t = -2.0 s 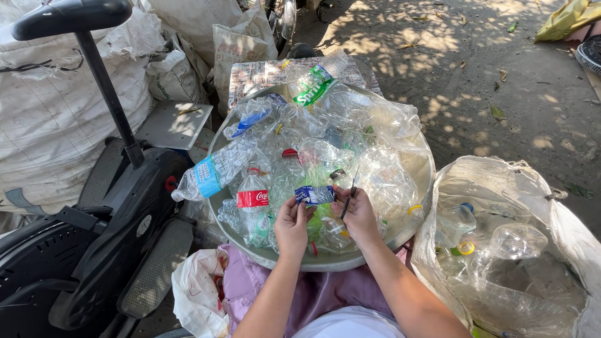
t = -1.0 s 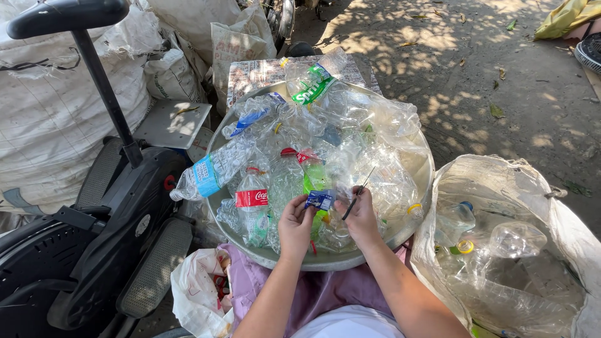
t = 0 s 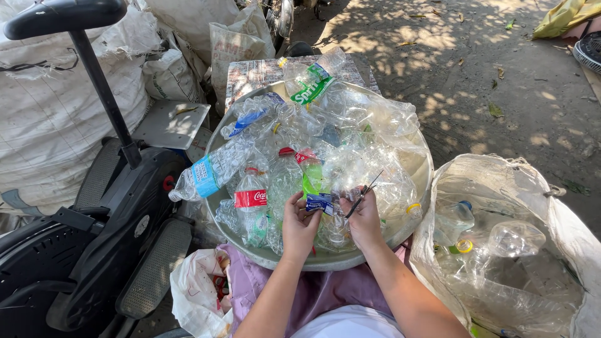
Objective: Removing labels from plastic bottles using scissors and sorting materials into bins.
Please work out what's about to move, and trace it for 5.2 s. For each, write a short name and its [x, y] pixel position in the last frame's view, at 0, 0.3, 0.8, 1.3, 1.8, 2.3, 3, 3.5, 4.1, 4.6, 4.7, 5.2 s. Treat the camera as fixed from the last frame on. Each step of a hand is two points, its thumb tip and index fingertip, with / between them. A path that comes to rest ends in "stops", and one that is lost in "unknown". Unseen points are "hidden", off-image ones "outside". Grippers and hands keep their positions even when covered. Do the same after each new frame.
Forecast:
black-handled scissors: [362, 195] [362, 195] [363, 193] [362, 194] [362, 195] [361, 195] [348, 202] [343, 204] [344, 204] [344, 203] [345, 203] [353, 199]
blue bottle label: [319, 202] [315, 204] [313, 204] [313, 204] [308, 203] [306, 209] [303, 210] [307, 214] stops
crumpled clear bottle: [349, 182] [349, 182] [351, 182] [351, 182] [349, 182] [351, 181] [364, 176] stops
left hand: [321, 212]/[302, 192] [314, 209]/[299, 196] [312, 210]/[298, 199] [320, 209]/[310, 206] [314, 209]/[303, 203] [311, 209]/[304, 201] [312, 212]/[302, 203] [317, 212]/[310, 204] [316, 211]/[312, 207] [317, 210]/[312, 207] [316, 211]/[312, 209] [311, 212]/[307, 208]
right hand: [340, 201]/[354, 192] [338, 202]/[351, 193] [340, 199]/[354, 191] [340, 199]/[354, 191] [339, 199]/[354, 191] [339, 200]/[353, 190] [325, 211]/[339, 197] [317, 220]/[336, 199] [323, 216]/[338, 200] [326, 215]/[340, 199] [326, 215]/[340, 199] [335, 208]/[350, 196]

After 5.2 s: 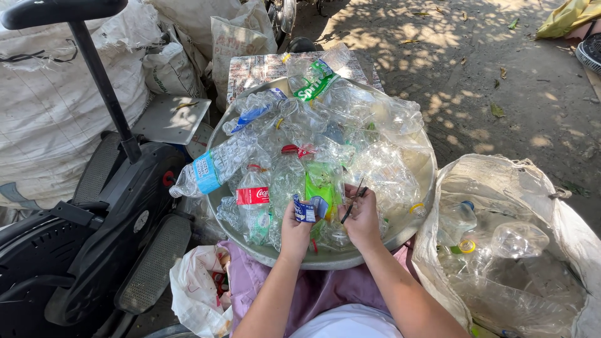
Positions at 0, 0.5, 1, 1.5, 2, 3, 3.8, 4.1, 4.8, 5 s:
black-handled scissors: [355, 198] [352, 210] [355, 206] [353, 207] [365, 199] [299, 154] [158, 322] outside outside outside
blue bottle label: [309, 209] [313, 212] [312, 210] [304, 201] [308, 198] [199, 218] outside outside outside outside
left hand: [312, 210]/[308, 206] [317, 212]/[313, 207] [321, 215]/[312, 207] [301, 203]/[286, 190] [285, 198]/[282, 192] [144, 252]/[142, 251] outside outside outside outside
right hand: [337, 206]/[352, 195] [323, 217]/[347, 202] [333, 209]/[351, 200] [332, 211]/[349, 201] [341, 202]/[361, 191] [267, 176]/[284, 155] outside/[148, 319] outside outside outside

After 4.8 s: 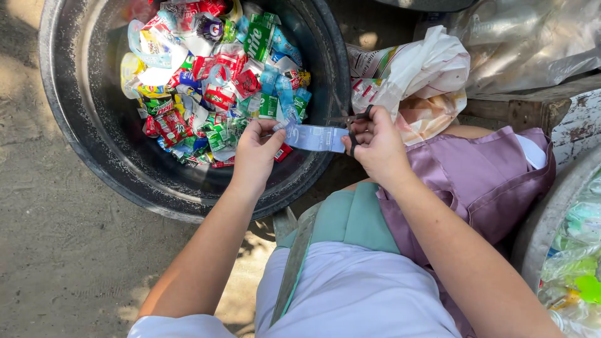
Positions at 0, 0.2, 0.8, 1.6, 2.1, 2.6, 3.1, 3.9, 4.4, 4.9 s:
black-handled scissors: [351, 127] [336, 128] [334, 129] outside outside outside outside outside outside outside
blue bottle label: [315, 137] [308, 132] [253, 128] hidden hidden hidden hidden hidden hidden hidden
crumpled clear bottle: outside outside outside outside outside outside [597, 293] outside outside outside
left hand: [285, 132]/[280, 127] [284, 133]/[279, 126] [264, 131]/[256, 123] [278, 101]/[273, 86] [404, 47]/[423, 0] outside outside outside outside outside
right hand: [346, 137]/[362, 116] [334, 145]/[348, 123] [336, 152]/[346, 126] [537, 220]/[538, 183] outside outside outside outside outside outside

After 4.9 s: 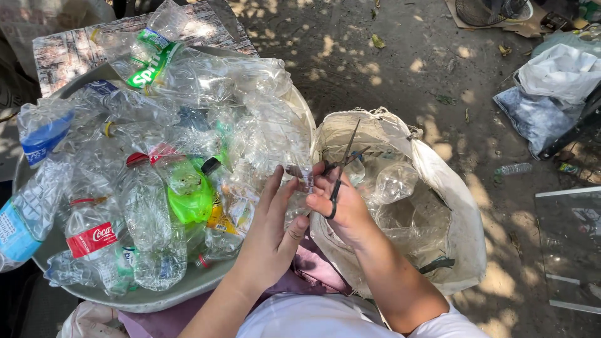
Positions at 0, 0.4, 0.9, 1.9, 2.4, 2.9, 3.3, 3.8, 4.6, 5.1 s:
black-handled scissors: [342, 165] [359, 168] [427, 181] [268, 156] [243, 177] [407, 196] [392, 197] [369, 208] [210, 130] [224, 107]
crumpled clear bottle: [286, 141] [310, 147] [365, 181] [386, 227] stops
clear bottle with black cap: [235, 192] [235, 192] [235, 192] [247, 187] [250, 146] [382, 161] [344, 174] stops
clear bottle with yellow neck ring: hidden hidden hidden [241, 139] [241, 139] [241, 139] [241, 139] [241, 139] [234, 132] [220, 130]
crushed clear bottle with yellow ring: hidden hidden hidden [162, 130] [162, 130] [162, 130] [162, 130] [162, 130] [166, 132] [158, 144]
left hand: [307, 219]/[295, 181] [331, 215]/[314, 175] [386, 234]/[378, 196] [267, 195]/[238, 189] [247, 180]/[236, 162] [389, 203]/[372, 168] [380, 178]/[360, 157] [308, 167]/[308, 146] [194, 140]/[183, 142] [170, 161]/[172, 159]
right hand: [311, 202]/[315, 171] [330, 203]/[327, 172] [387, 204]/[398, 182] [272, 179]/[284, 161] [264, 192]/[272, 164] [391, 208]/[415, 194] [379, 205]/[400, 191] [328, 215]/[348, 191] [226, 152]/[231, 136] [242, 137]/[244, 117]

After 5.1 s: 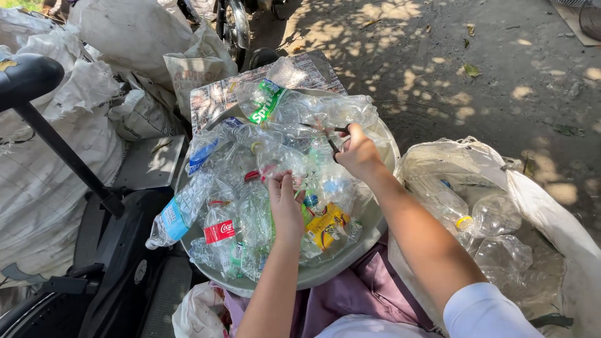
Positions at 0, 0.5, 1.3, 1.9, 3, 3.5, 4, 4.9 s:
black-handled scissors: [326, 131] [475, 186] [563, 262] [528, 245] [496, 282] [549, 222] [536, 230] [492, 269]
clear bottle with yellow neck ring: [324, 150] [387, 149] [495, 202] stops
crushed clear bottle with yellow ring: [280, 161] [425, 202] [532, 243] [498, 241] [509, 191] stops
white woven sack: [498, 235] [498, 235] [498, 235] [498, 235] [497, 239] [496, 241] [500, 231] [503, 216]
left hand: [286, 176]/[287, 174] [396, 210]/[396, 194] [492, 257]/[465, 221] [461, 238]/[431, 204] [454, 310]/[455, 280] [432, 299]/[427, 299] [438, 301]/[439, 299] [451, 310]/[450, 313]
right hand: [340, 156]/[343, 138] [445, 180]/[476, 169] [527, 252]/[569, 248] [490, 242]/[519, 233] [535, 299]/[516, 262] [567, 241]/[577, 219] [528, 240]/[559, 229] [525, 294]/[502, 260]

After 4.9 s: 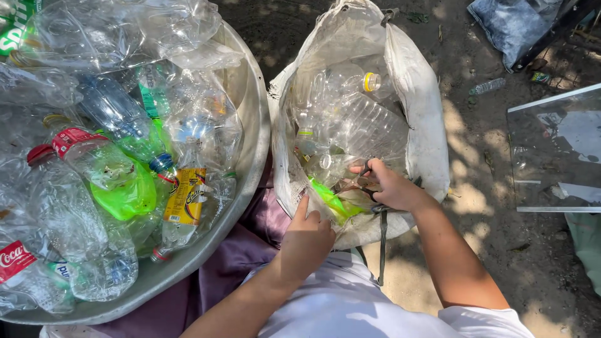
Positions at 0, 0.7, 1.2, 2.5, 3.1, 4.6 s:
black-handled scissors: [357, 183] [366, 212] [377, 180] [493, 138] outside [179, 201]
white woven sack: [357, 131] [359, 134] [360, 132] [354, 134] [313, 214] [313, 214]
large bottle with orange label: hidden hidden [361, 179] [380, 165] [269, 119] [3, 184]
left hand: [326, 234]/[325, 236] [320, 237]/[320, 241] [324, 237]/[325, 239] [339, 235]/[344, 202] [240, 178]/[233, 164] [58, 244]/[57, 232]
right hand: [382, 197]/[364, 172] [382, 239]/[371, 202] [390, 187]/[388, 170] [439, 157]/[483, 129] [280, 35]/outside [185, 225]/[205, 216]

